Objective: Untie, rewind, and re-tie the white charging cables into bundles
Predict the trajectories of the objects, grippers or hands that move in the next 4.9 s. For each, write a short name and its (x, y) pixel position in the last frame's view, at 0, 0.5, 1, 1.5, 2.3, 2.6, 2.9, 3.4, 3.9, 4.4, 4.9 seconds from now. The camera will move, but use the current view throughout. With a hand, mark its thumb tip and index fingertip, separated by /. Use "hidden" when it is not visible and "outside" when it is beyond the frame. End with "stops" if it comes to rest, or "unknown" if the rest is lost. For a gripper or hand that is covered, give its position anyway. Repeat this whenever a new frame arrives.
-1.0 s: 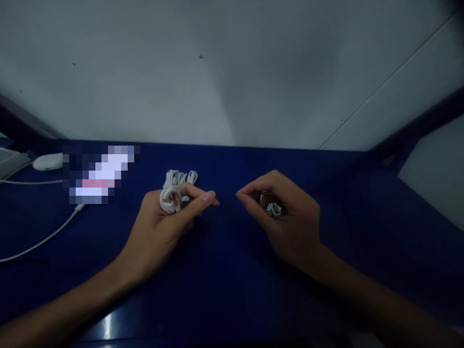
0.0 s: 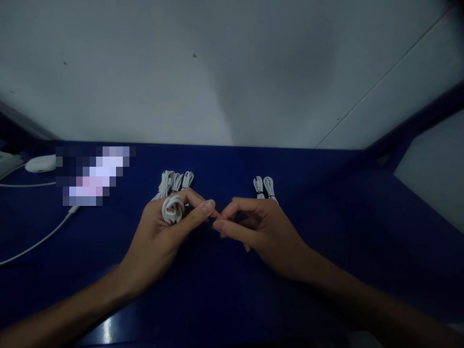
white charging cable: (173, 210) (170, 208) (166, 205) (168, 205) (179, 214) (180, 211) (169, 209) (167, 203) (166, 202) (162, 201) (172, 202)
black twist tie: (215, 218) (214, 217) (217, 203) (220, 208) (220, 207) (221, 204) (220, 208) (217, 215) (209, 223) (207, 222) (218, 211)
left hand: (217, 205)/(210, 223) (218, 201)/(216, 212) (218, 201)/(213, 213) (222, 207)/(215, 212) (219, 208)/(214, 211) (220, 208)/(217, 206) (215, 206)/(212, 197) (217, 205)/(211, 196) (217, 209)/(209, 198) (213, 201)/(206, 196) (215, 197)/(210, 210)
right hand: (209, 228)/(218, 235) (211, 228)/(220, 234) (215, 220)/(215, 216) (225, 210)/(224, 212) (227, 206)/(226, 212) (227, 208)/(225, 209) (225, 212)/(223, 215) (218, 219)/(218, 225) (217, 219)/(215, 232) (214, 220)/(216, 234) (218, 215)/(217, 227)

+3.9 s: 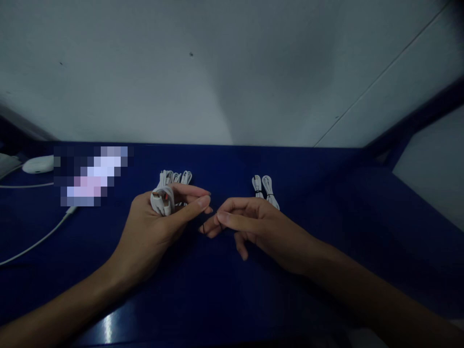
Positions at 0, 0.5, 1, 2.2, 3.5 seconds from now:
white charging cable: (162, 200) (158, 200) (168, 201) (167, 202) (196, 237)
black twist tie: (206, 221) (204, 220) (215, 209) (223, 192) (228, 211)
left hand: (214, 207)/(206, 197) (210, 200)/(203, 194) (212, 195)/(207, 208) (209, 196)/(207, 207) (216, 225)/(233, 221)
right hand: (213, 217)/(211, 230) (210, 218)/(213, 232) (214, 213)/(214, 226) (236, 186)/(236, 192) (234, 205)/(233, 211)

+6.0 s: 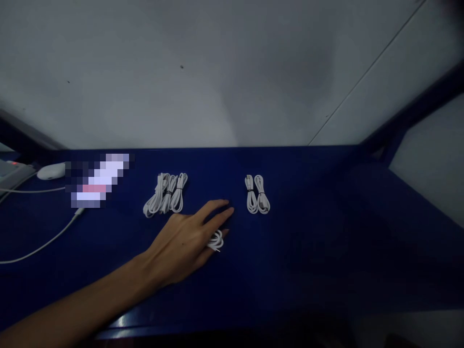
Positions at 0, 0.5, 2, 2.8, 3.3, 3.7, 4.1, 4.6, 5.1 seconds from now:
white charging cable: (215, 241) (200, 216) (203, 214) (193, 225) (199, 229) (204, 218) (203, 214) (207, 216) (205, 218)
left hand: (222, 230)/(235, 211) (205, 219)/(221, 192) (199, 208)/(206, 190) (206, 219)/(196, 209) (199, 209)/(195, 198) (198, 201)/(199, 204) (192, 195)/(194, 203) (198, 204)/(195, 207) (196, 195)/(200, 202)

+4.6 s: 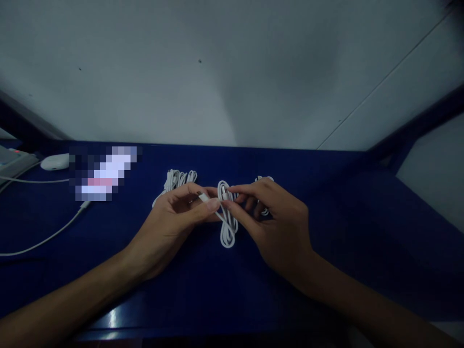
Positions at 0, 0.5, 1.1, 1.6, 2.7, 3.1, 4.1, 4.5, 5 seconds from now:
white charging cable: (227, 215) (225, 217) (218, 219) (220, 225) (218, 218) (226, 220) (228, 222) (230, 224) (231, 225)
left hand: (220, 202)/(216, 205) (216, 193)/(219, 200) (216, 197)/(219, 200) (218, 198)/(229, 197) (219, 200)/(219, 201) (217, 204)/(219, 205) (221, 203)/(220, 210) stops
right hand: (226, 203)/(226, 195) (228, 196)/(227, 200) (222, 206)/(223, 203) (216, 218)/(222, 213) (214, 215)/(210, 216) (219, 202)/(221, 219) (225, 205)/(226, 223) (223, 206)/(228, 224) (224, 209)/(233, 226)

